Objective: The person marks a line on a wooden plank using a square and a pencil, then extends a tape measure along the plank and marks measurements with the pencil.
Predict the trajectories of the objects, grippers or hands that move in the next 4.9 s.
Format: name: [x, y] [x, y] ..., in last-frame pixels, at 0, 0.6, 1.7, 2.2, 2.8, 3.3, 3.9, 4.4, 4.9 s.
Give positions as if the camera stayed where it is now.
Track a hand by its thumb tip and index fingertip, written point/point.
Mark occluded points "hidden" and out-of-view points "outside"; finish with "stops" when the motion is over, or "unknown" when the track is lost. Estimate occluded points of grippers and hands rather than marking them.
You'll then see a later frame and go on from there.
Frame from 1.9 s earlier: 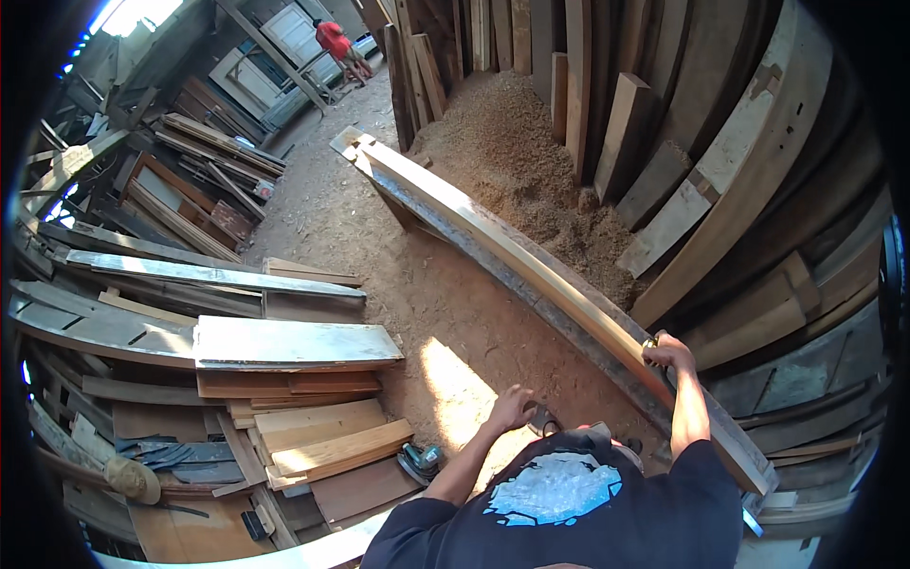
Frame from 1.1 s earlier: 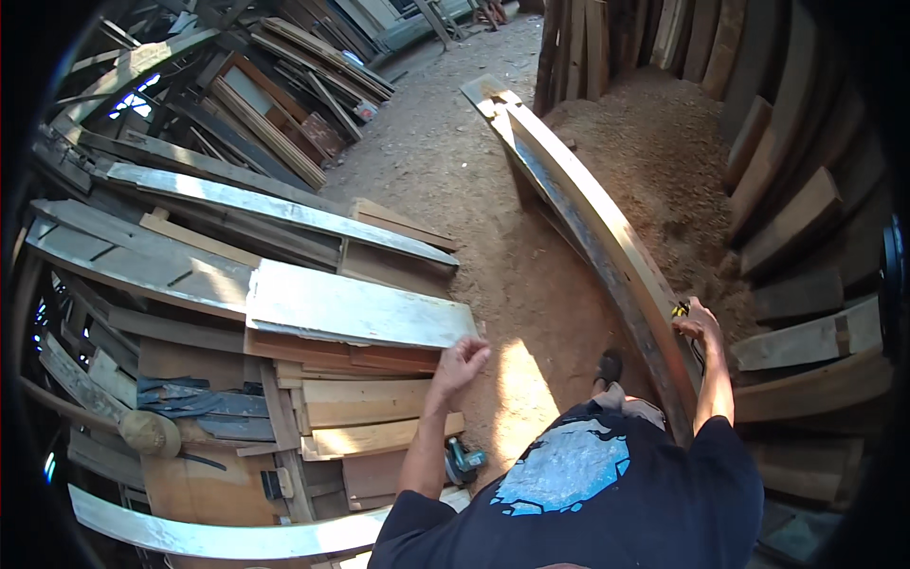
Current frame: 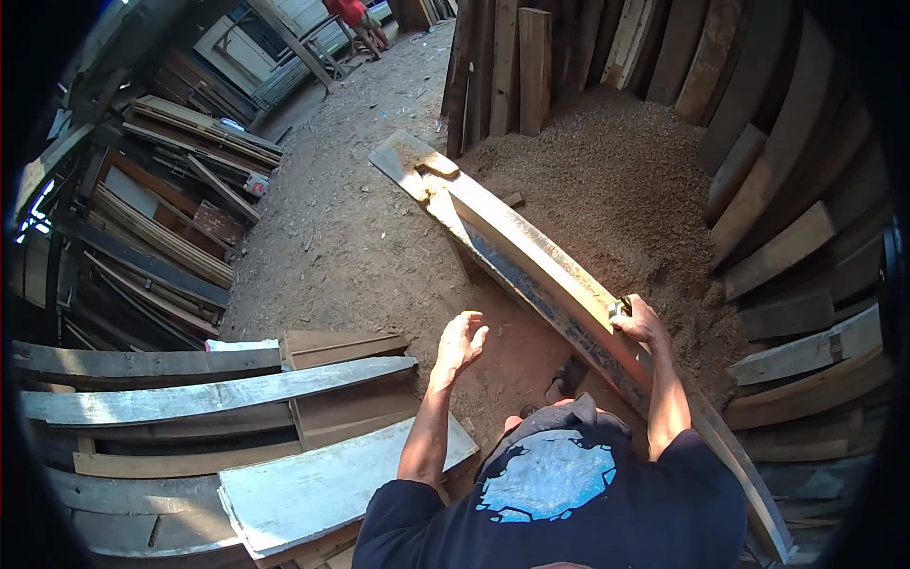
tape measure with yellow blade: [623, 309] [558, 290] [572, 282] [562, 277] [556, 273] [558, 274] [564, 275] [619, 325] [691, 406]
dark pencil: hidden hidden hidden [567, 284] [562, 281] [563, 281] [568, 280] [625, 338] [692, 410]
left hand: [485, 331]/[478, 317] [551, 284]/[551, 288] [453, 195]/[450, 197] [461, 201]/[464, 194] [461, 196]/[461, 193] [462, 199]/[462, 196] [461, 198]/[459, 194] [461, 199]/[459, 193] [446, 191]/[449, 186]
right hand: [615, 321]/[625, 305] [547, 294]/[559, 284] [575, 290]/[584, 293] [563, 285]/[573, 287] [558, 283]/[568, 285] [558, 283]/[568, 283] [561, 282]/[573, 283] [618, 340]/[632, 342] [682, 411]/[694, 419]

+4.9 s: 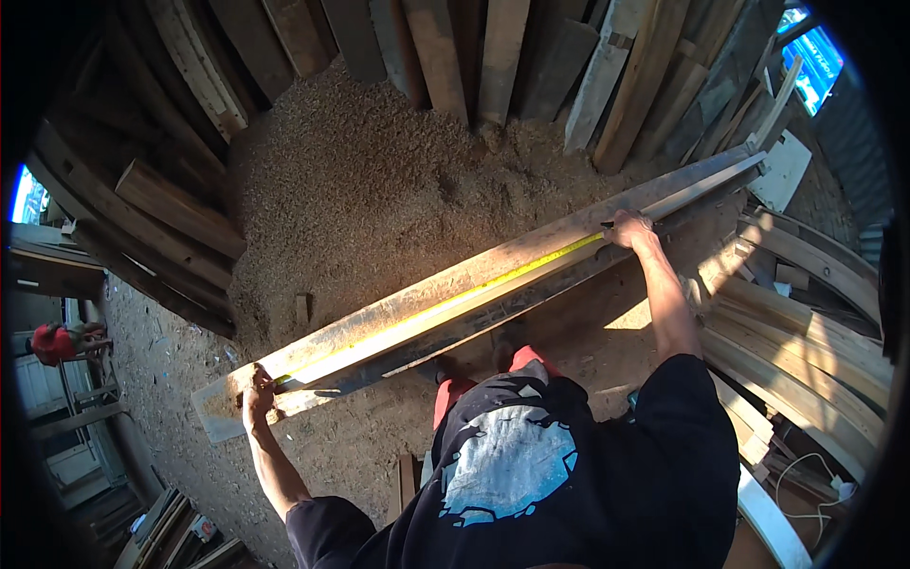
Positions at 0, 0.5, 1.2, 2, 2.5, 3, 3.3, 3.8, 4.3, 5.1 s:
tape measure with yellow blade: [613, 232] [633, 217] [623, 217] [591, 228] [649, 200] [702, 183] [723, 175] [739, 166] [733, 170] [729, 172]
dark pencil: [607, 223] [621, 213] [653, 198] [630, 203] [680, 190] [723, 178] [727, 172] [732, 164] [729, 164] [745, 165]
left hand: [271, 385]/[267, 380] [265, 386]/[263, 381] [260, 387]/[257, 382] [576, 230]/[570, 227] [553, 241]/[553, 237] [544, 259]/[545, 253] [545, 267]/[545, 256] [543, 264]/[541, 256] [562, 244]/[551, 240] [703, 187]/[700, 182]
right hand: [604, 236]/[616, 224] [628, 225]/[633, 213] [622, 224]/[616, 210] [605, 227]/[605, 222] [657, 193]/[657, 194] [706, 183]/[704, 182] [723, 175]/[720, 175] [734, 166]/[735, 164] stops

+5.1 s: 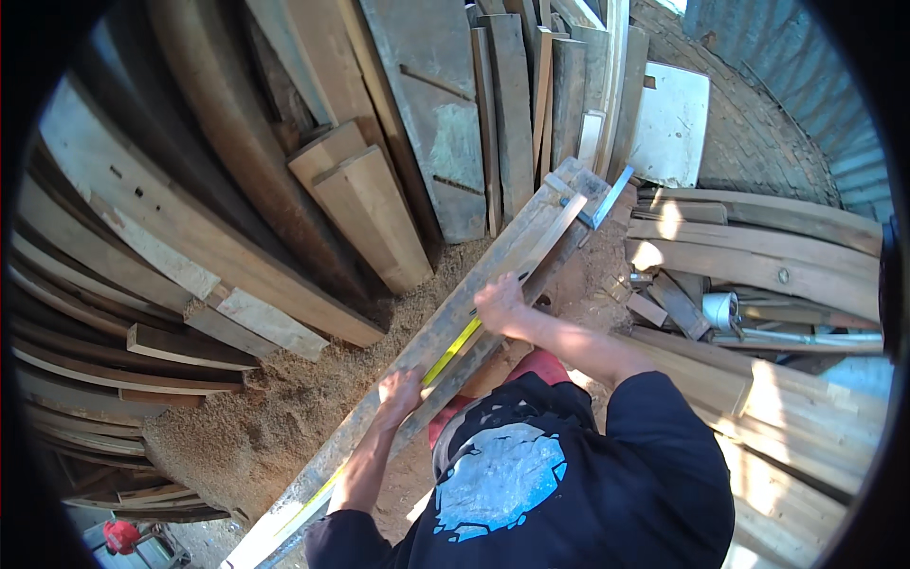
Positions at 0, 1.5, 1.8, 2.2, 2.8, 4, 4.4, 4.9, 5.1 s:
tape measure with yellow blade: [486, 313] [578, 198] [585, 193] [578, 187] [582, 194] [583, 193] [582, 192] [574, 203] [580, 214]
dark pencil: [522, 276] [572, 191] [574, 189] [568, 184] [571, 192] [573, 193] [571, 193] [561, 204] [567, 216]
left hand: [422, 389]/[419, 378] [401, 411]/[405, 405] [405, 408]/[408, 403] [407, 409]/[410, 404] [406, 409]/[410, 403] [411, 405]/[412, 401] [411, 403]/[413, 400] [456, 359]/[453, 359] [498, 345]/[491, 349]
right hand: [491, 307]/[492, 303] [582, 188]/[581, 186] [585, 184]/[582, 182] [585, 177]/[581, 178] [581, 194]/[578, 188] [585, 195]/[579, 189] [584, 192]/[579, 187] [568, 208]/[565, 200] [577, 223]/[572, 213]

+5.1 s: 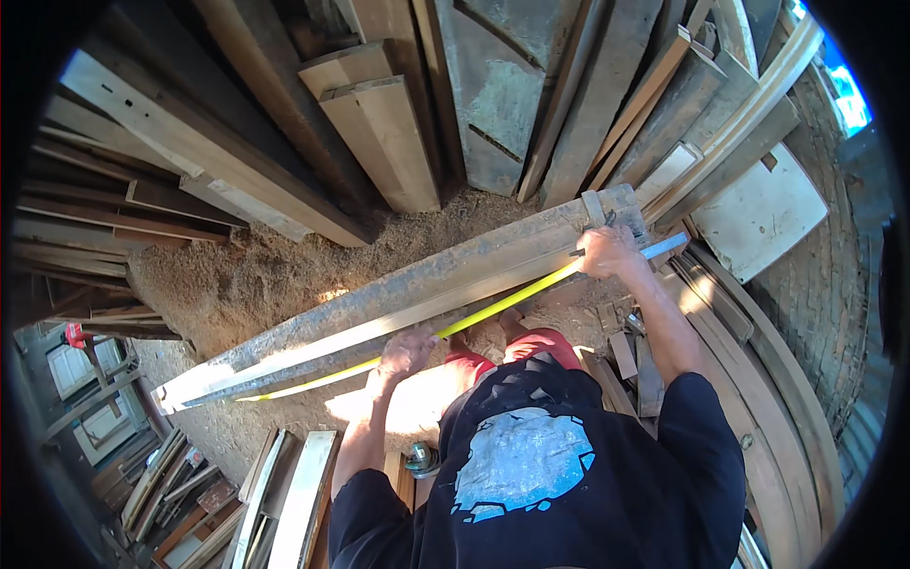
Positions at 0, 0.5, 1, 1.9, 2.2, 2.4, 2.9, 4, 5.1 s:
tape measure with yellow blade: [590, 260] [563, 292] [402, 387] [226, 376] [195, 370] [194, 366] [189, 391] [178, 402] [180, 402]
dark pencil: [577, 252] [551, 284] [393, 384] [229, 365] [199, 360] [204, 351] [198, 379] [193, 386] [195, 387]
left hand: [432, 338]/[425, 336] [443, 369]/[440, 367] [357, 424]/[356, 421] [235, 442]/[236, 442] [205, 437]/[204, 436] [189, 424]/[188, 423] [175, 405]/[174, 404] [169, 398]/[167, 396] [169, 398]/[168, 397]
right hand: [580, 268]/[585, 250] [558, 294]/[559, 284] [400, 400]/[411, 387] [235, 373]/[235, 362] [204, 369]/[205, 358] [207, 360]/[211, 352] [198, 385]/[200, 378] [193, 392]/[195, 384] [195, 391]/[196, 385]

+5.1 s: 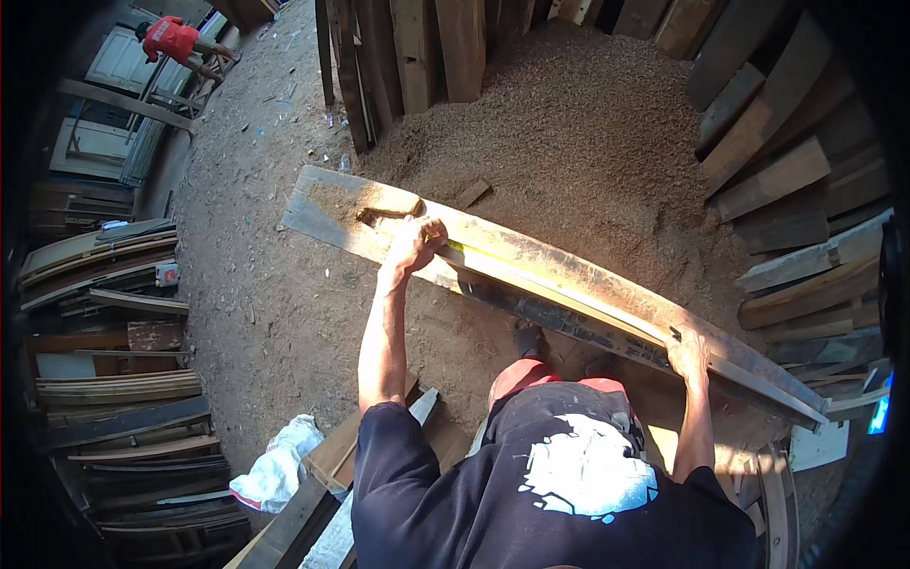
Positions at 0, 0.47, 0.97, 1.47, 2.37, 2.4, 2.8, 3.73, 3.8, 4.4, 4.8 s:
tape measure with yellow blade: [675, 341] [677, 341] [676, 343] [676, 344] [676, 340] [676, 341] [677, 339] [756, 380] [757, 376] [752, 380] [743, 374]
dark pencil: [674, 331] [674, 330] [672, 330] [675, 332] [675, 330] [675, 331] [672, 328] [744, 371] [745, 365] [741, 366] [738, 361]
left hand: [443, 240]/[443, 238] [443, 240]/[442, 237] [438, 241]/[440, 239] [439, 241]/[442, 239] [441, 242]/[443, 239] [441, 242]/[443, 239] [439, 239]/[439, 232] [409, 229]/[416, 214] [400, 231]/[411, 208] [428, 235]/[434, 217] [699, 334]/[699, 328]
right hand: [670, 338]/[677, 331] [671, 338]/[677, 332] [669, 338]/[675, 332] [670, 339]/[678, 332] [671, 339]/[678, 334] [671, 339]/[678, 334] [666, 334]/[677, 328] [740, 375]/[744, 375] [740, 374]/[745, 372] [740, 376]/[743, 376] [739, 382]/[739, 372]

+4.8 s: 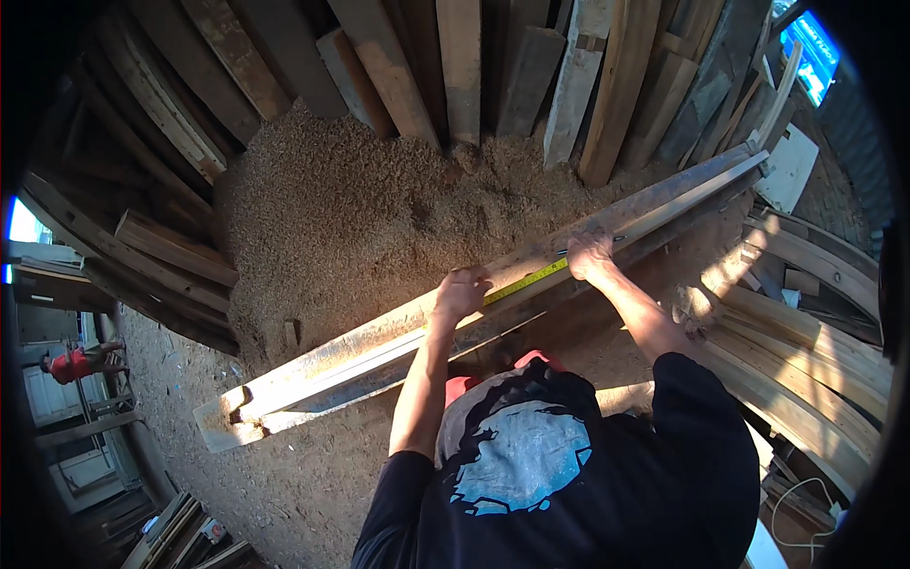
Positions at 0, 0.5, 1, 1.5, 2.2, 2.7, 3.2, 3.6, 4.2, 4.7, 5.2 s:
tape measure with yellow blade: [577, 259] [570, 260] [586, 252] [695, 193] [725, 178] [725, 179] [729, 177] [723, 182] [716, 183] [721, 180] [757, 162]
dark pencil: [564, 252] [561, 252] [622, 234] [689, 190] [738, 175] [739, 173] [728, 175] [719, 177] [735, 173] [740, 172] hidden
left hand: [484, 285]/[482, 279] [537, 278]/[532, 264] [515, 285]/[514, 280] [499, 293]/[494, 286] [494, 302]/[494, 297] [486, 310]/[488, 303] [486, 311]/[486, 303] [508, 270]/[500, 270] [698, 187]/[694, 184] [694, 193]/[692, 189] [689, 200]/[689, 196]
right hand: [585, 268]/[579, 258] [577, 271]/[573, 254] [595, 257]/[589, 247] [693, 194]/[690, 193] [719, 180]/[716, 179] [720, 177]/[718, 177] [729, 176]/[726, 176] [728, 178]/[725, 177] [721, 176]/[717, 174] [730, 179]/[725, 176] [760, 160]/[757, 160]

